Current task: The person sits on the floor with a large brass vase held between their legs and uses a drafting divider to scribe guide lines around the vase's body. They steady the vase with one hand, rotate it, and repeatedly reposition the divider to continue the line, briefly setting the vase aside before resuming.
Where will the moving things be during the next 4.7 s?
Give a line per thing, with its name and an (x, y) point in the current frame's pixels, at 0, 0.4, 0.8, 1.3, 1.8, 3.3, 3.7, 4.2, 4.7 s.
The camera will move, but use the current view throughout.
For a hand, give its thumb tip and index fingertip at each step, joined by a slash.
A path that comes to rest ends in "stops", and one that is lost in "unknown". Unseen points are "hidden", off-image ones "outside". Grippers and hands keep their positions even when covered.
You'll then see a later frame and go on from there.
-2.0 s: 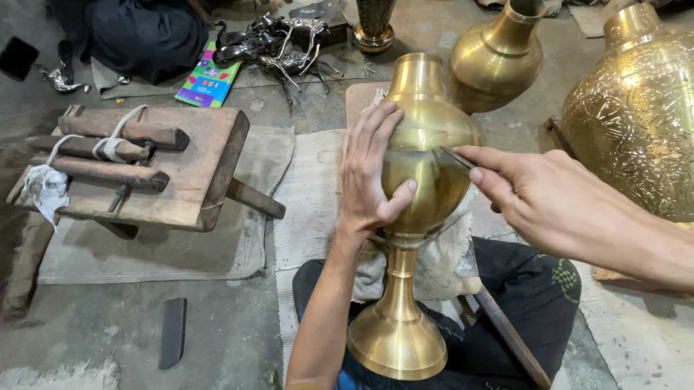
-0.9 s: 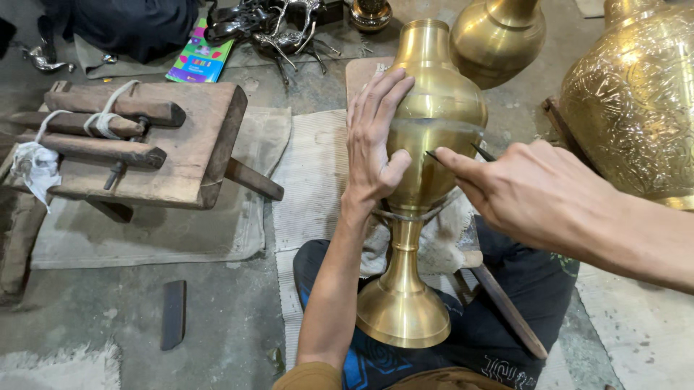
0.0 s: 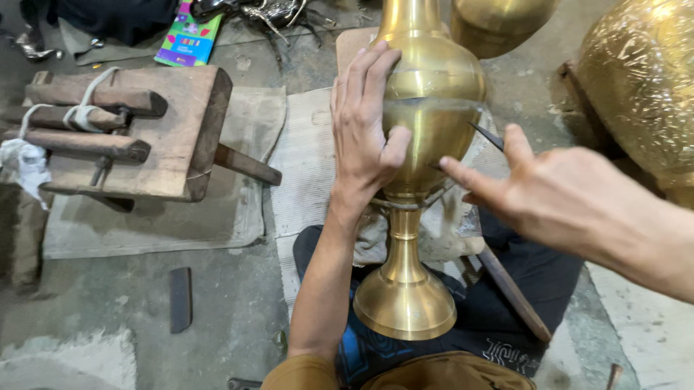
plain brass vase: (418, 146) (419, 142) (421, 134) (431, 128) (443, 125) (431, 125) (401, 151) (419, 136) (437, 121)
black metal divider: (493, 141) (462, 177) (476, 194) (506, 182) (514, 153) (491, 92) (546, 106) (539, 120) (543, 161)
left hand: (399, 128)/(390, 49) (430, 75)/(404, 31) (435, 76)/(407, 30) (433, 77)/(407, 36) (437, 76)/(412, 33) (407, 98)/(361, 44) (336, 89)/(343, 74) (372, 109)/(342, 67) (471, 141)/(431, 51)
right hand: (499, 189)/(452, 165) (469, 200)/(463, 164) (466, 197)/(495, 136) (482, 192)/(485, 135) (503, 174)/(480, 129) (485, 71)/(460, 52) (545, 110)/(524, 57) (539, 110)/(513, 79) (527, 166)/(524, 121)

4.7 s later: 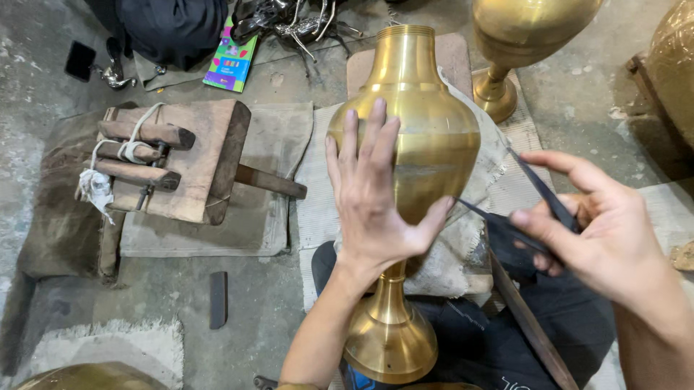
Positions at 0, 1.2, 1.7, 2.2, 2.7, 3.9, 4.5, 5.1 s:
black metal divider: (542, 217) (525, 215) (494, 200) (493, 201) (494, 198) hidden (420, 184) (422, 182)
left hand: (443, 202)/(386, 121) (448, 191)/(384, 112) (448, 194)/(385, 116) (443, 181)/(384, 113) (418, 204)/(360, 129) (417, 217)/(328, 140) (417, 213)/(331, 143) (419, 213)/(334, 143)
right hand: (521, 221)/(524, 168) (495, 215)/(519, 157) (489, 214)/(471, 159) (489, 216)/(470, 162) (487, 212)/(472, 159) (498, 195)/(444, 163) (466, 208)/(395, 172) (464, 202)/(405, 172)

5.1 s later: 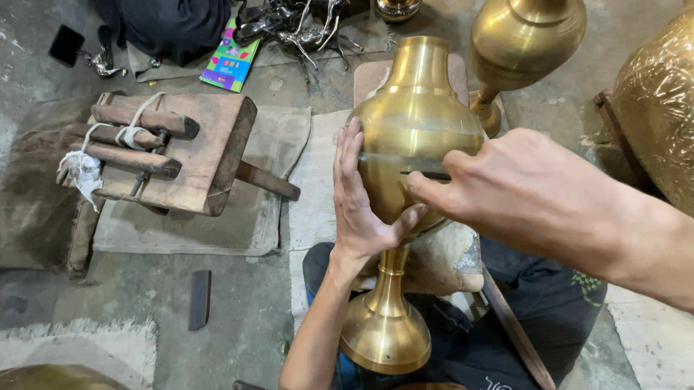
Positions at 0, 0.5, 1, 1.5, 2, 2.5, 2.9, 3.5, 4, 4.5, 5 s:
black metal divider: (434, 175) (418, 174) (458, 177) (496, 180) (490, 181) (486, 185) (469, 181) (419, 169) (421, 165) (416, 169) (480, 145)
left hand: (426, 206)/(357, 134) (429, 204)/(359, 133) (446, 192)/(466, 160) (466, 181)/(473, 174) (460, 185)/(466, 176) (454, 181)/(473, 169) (431, 192)/(424, 115) (424, 191)/(375, 105) (423, 190)/(376, 104) (425, 186)/(376, 105) (425, 194)/(377, 107)
right hand: (471, 194)/(418, 166) (449, 191)/(420, 170) (471, 185)/(433, 157) (511, 188)/(493, 130) (477, 213)/(471, 130) (512, 208)/(458, 180) (515, 195)/(440, 179) (443, 176)/(405, 163) (450, 179)/(411, 152) (454, 173)/(407, 160) (496, 159)/(448, 119)

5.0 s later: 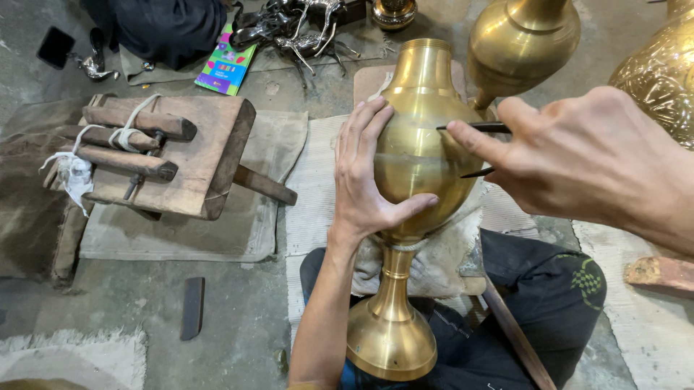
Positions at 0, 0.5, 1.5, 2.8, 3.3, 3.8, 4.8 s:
black metal divider: (490, 146) (486, 146) (524, 177) (507, 221) (531, 234) (535, 187) (423, 195)
left hand: (434, 196)/(387, 107) (460, 178)/(387, 105) (457, 176)/(391, 109) (457, 175)/(391, 110) (504, 206)/(495, 174) (474, 179)/(484, 182) (444, 232)/(350, 167)
right hand: (506, 160)/(457, 120) (509, 156)/(459, 124) (501, 194)/(506, 131) (485, 188)/(474, 221) (504, 181)/(502, 204) (502, 199)/(508, 146) (436, 221)/(439, 177)

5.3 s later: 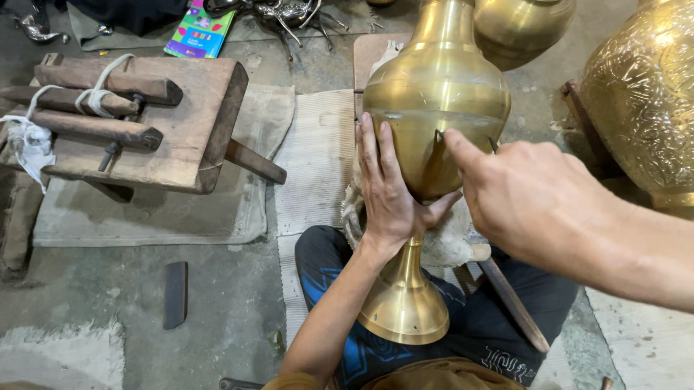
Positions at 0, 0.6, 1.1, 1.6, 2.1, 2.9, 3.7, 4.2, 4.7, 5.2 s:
black metal divider: (490, 146) (505, 147) (538, 171) (524, 183) (542, 160) (532, 132) (550, 98) (602, 111) (603, 164) (561, 223)
left hand: (460, 189)/(380, 125) (460, 192)/(382, 124) (451, 193)/(382, 122) (450, 195)/(386, 125) (446, 189)/(389, 124) (445, 192)/(392, 123) (459, 188)/(370, 122) (415, 180)/(384, 141) (424, 181)/(369, 130) (439, 210)/(368, 151)
right hand: (479, 176)/(464, 133) (512, 204)/(458, 168) (539, 187)/(475, 183) (489, 202)/(508, 144) (513, 191)/(501, 142) (551, 136)/(489, 134) (542, 73)/(501, 77) (589, 107)/(538, 94) (601, 150)/(545, 141) (527, 236)/(553, 218)

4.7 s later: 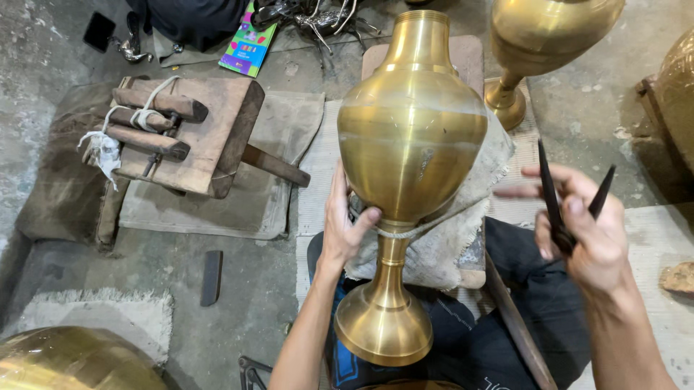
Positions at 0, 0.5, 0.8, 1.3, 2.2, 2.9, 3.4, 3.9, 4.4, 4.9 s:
plain brass vase: (407, 171) (405, 172) (405, 170) (407, 169) (408, 169) (409, 169) (411, 170) (413, 174) (345, 193) (191, 199)
black metal divider: (566, 211) (576, 257) (583, 308) hidden hidden (581, 327) stops
off-white rope loop: (399, 235) (399, 235) (399, 235) (399, 235) (398, 232) (487, 323) (455, 314) (429, 306) (426, 309) (421, 303)
left hand: (378, 211)/(346, 153) (411, 237)/(340, 174) (411, 238)/(341, 177) (412, 238)/(341, 176) (411, 236)/(338, 173) (359, 249)/(339, 254) (409, 249)/(372, 221) (408, 243)/(374, 206) (357, 273)/(351, 242) (279, 233)/(274, 217)
right hand: (578, 192)/(532, 171) (540, 267)/(578, 250) (553, 312)/(603, 302) (537, 272)/(590, 252) (436, 120)/(441, 104) (463, 379)/(450, 362) (397, 350)/(384, 334) (445, 345)/(422, 325) (462, 330)/(441, 287) (454, 320)/(429, 287)

